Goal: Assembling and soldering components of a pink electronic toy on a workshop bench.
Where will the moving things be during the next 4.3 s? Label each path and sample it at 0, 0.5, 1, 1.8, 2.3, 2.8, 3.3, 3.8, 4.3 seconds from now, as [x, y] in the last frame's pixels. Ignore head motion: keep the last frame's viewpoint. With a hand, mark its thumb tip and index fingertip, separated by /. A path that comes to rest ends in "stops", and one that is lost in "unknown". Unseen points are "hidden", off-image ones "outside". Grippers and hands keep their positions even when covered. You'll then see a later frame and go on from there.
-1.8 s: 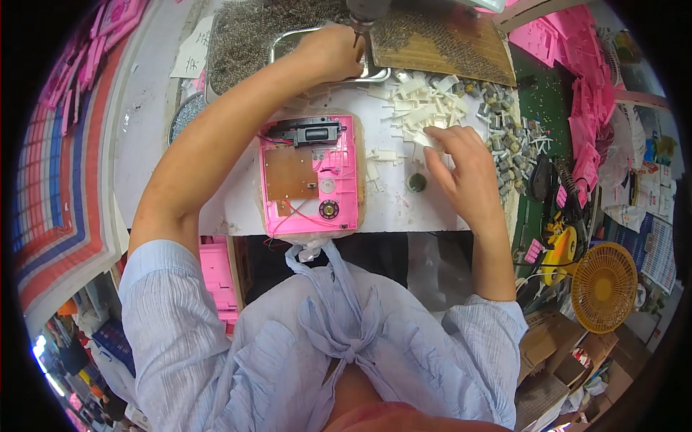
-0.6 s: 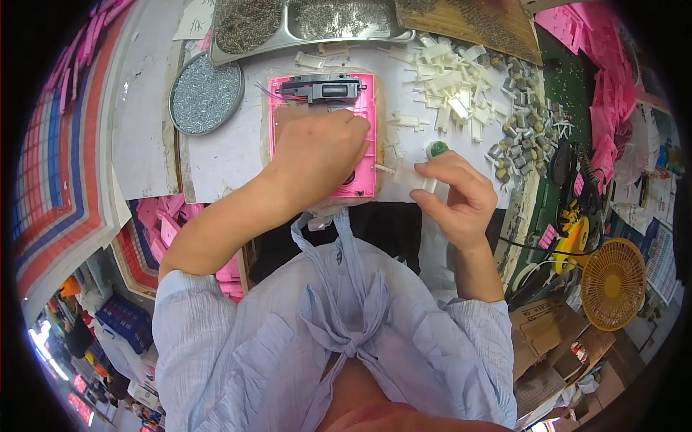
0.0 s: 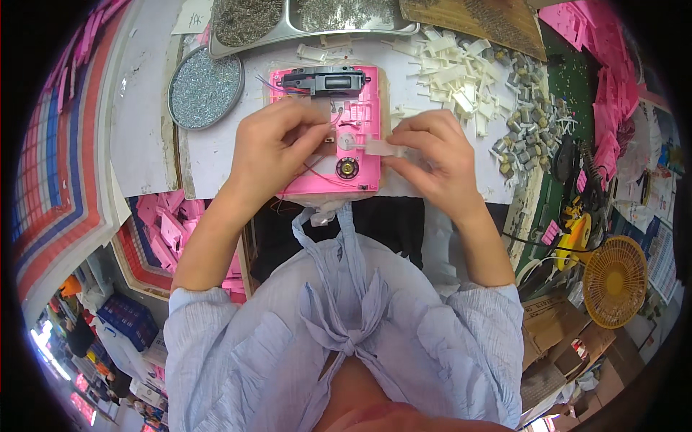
white plastic latch with stem: [379, 148] [356, 141] stops
small silver motor: hidden hidden hidden [453, 149] [493, 149] [503, 169] [461, 148] [453, 144] [376, 168]
left hand: [326, 130]/[323, 122] [324, 133]/[319, 127] [316, 137]/[315, 127] [434, 155]/[449, 133] [469, 27]/[459, 16] [459, 16]/[449, 11] [501, 45]/[492, 36] [363, 189]/[372, 181] [362, 188]/[356, 162]
right hand: [393, 157]/[399, 137] [370, 153]/[367, 136] [448, 148]/[448, 128] [463, 152]/[448, 133] [507, 159]/[500, 140] [513, 181]/[510, 162] [463, 161]/[465, 146] [455, 154]/[446, 127] [381, 186]/[367, 148]

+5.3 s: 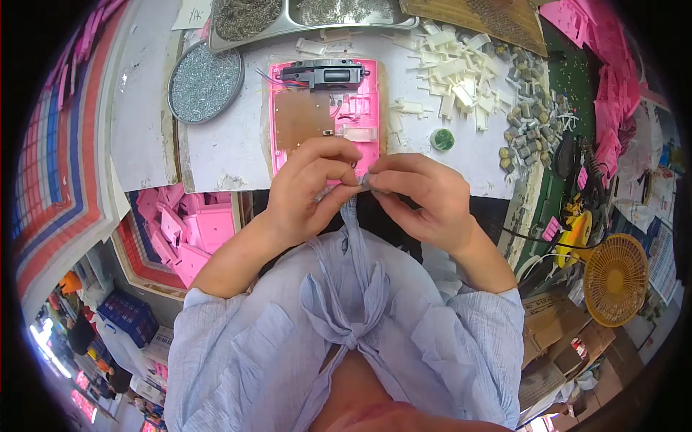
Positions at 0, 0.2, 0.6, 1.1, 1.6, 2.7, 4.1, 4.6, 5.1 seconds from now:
small silver motor: [369, 179] [366, 177] [423, 136] [362, 106] [361, 107] hidden hidden hidden [363, 105]
left hand: [355, 187]/[352, 178] [354, 187]/[348, 171] [353, 136]/[359, 119] [326, 158]/[333, 146] [314, 9]/[306, 7] [297, 129]/[288, 125] [324, 97]/[326, 86] [319, 105]/[318, 92] [345, 113]/[344, 102]
right hand: [374, 193]/[374, 177] [379, 190]/[379, 174] [416, 149]/[425, 128] [363, 115]/[364, 96] [377, 104]/[380, 89] [328, 105]/[314, 93] [344, 92]/[346, 83] [344, 83]/[344, 75] [445, 87]/[449, 61]

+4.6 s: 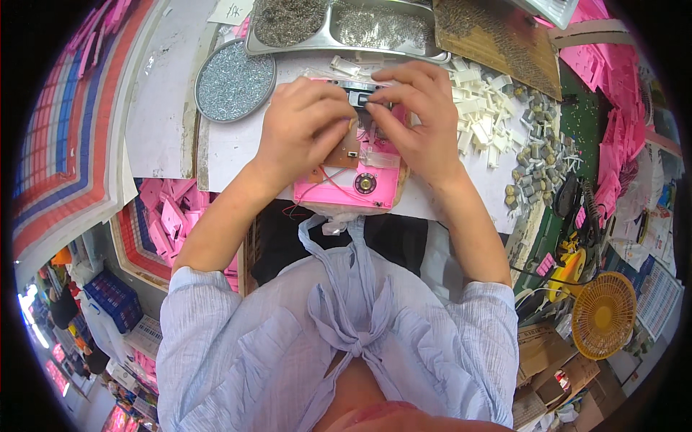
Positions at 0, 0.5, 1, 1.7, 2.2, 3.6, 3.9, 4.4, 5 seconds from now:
black soldering iron: [590, 211] [590, 211] [591, 228] [476, 152] [450, 134] [466, 184] [474, 185] [489, 180] [481, 170]
left hand: [348, 125]/[350, 113] [371, 136]/[372, 126] [375, 131]/[374, 124] [376, 137]/[377, 127] [375, 136]/[375, 127] [373, 137]/[376, 129] [372, 138]/[376, 131] [372, 139]/[374, 131] [374, 133]/[377, 125]
right hand: [375, 108]/[377, 101] [470, 127]/[477, 103] [590, 247]/[586, 236] [419, 148]/[435, 116] [404, 139]/[421, 108] [434, 188]/[442, 172] [443, 190]/[455, 174] [452, 191]/[464, 174] [438, 184]/[451, 167]

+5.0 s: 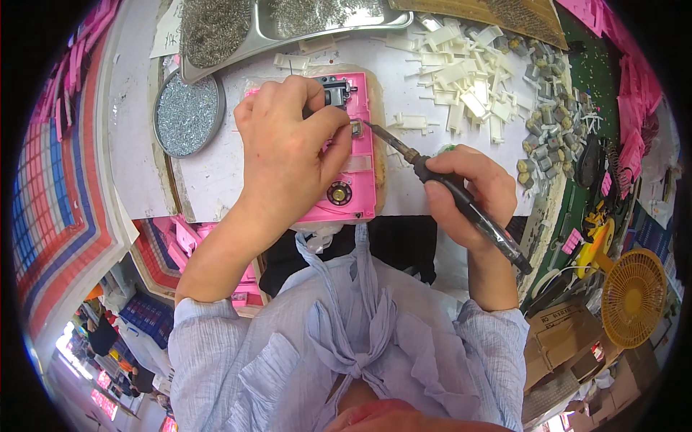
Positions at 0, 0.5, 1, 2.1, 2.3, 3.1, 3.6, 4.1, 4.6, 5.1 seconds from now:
black soldering iron: [452, 187] [443, 183] [449, 178] [461, 181] [463, 178] [451, 185] [449, 183] [462, 186] stops
left hand: [339, 133]/[339, 123] [338, 135]/[342, 122] [340, 133]/[343, 126] [304, 119]/[303, 107] [323, 120]/[325, 107] [337, 135]/[342, 123] stops
right hand: [423, 182]/[435, 161] [415, 178]/[427, 159] [419, 172]/[427, 151] [430, 172]/[441, 148] [434, 171]/[446, 146] [419, 177]/[433, 156] [417, 176]/[429, 156] [432, 177]/[446, 157] stops

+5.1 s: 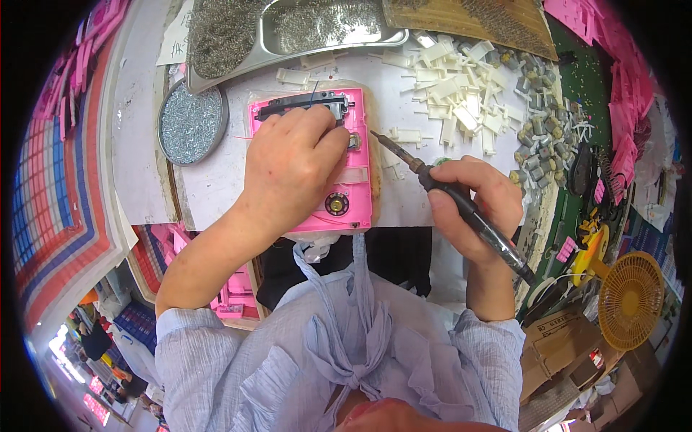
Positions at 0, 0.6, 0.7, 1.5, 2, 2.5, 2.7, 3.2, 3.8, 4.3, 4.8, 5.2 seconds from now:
black soldering iron: [455, 195] [457, 188] [448, 185] [440, 169] [350, 108] [345, 116] [402, 136] [401, 190] [391, 187] [397, 186] stops
left hand: [334, 148]/[340, 136] [252, 165]/[244, 156] [258, 154]/[246, 153] [252, 144]/[243, 137] [303, 132]/[302, 125] [299, 130]/[295, 127] [302, 141]/[295, 135] [298, 137]/[290, 132] [300, 136]/[292, 132] stops
right hand: [427, 191]/[440, 171] [432, 183]/[442, 161] [424, 181]/[433, 158] [411, 162]/[417, 136] [316, 124]/[307, 58] [326, 129]/[316, 71] [364, 143]/[371, 98] [377, 185]/[378, 164] [370, 180]/[367, 161] [378, 182]/[374, 162] [371, 176]/[369, 156] [370, 176]/[368, 156]

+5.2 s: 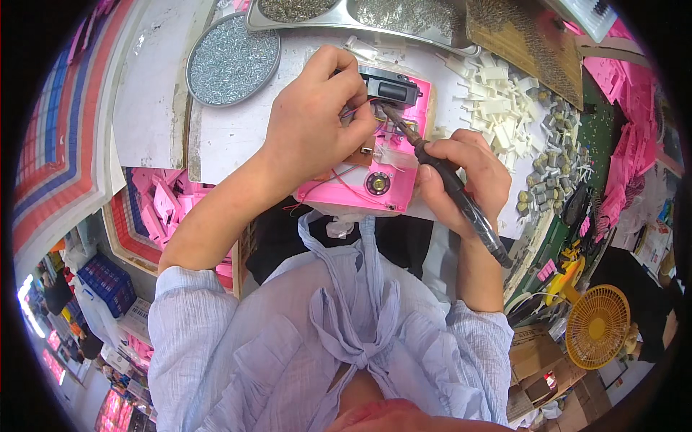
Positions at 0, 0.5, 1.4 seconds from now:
black soldering iron: [449, 179] [449, 179] [476, 196]
right hand: [422, 165]/[432, 147] [423, 165]/[433, 149] [455, 184]/[471, 169]

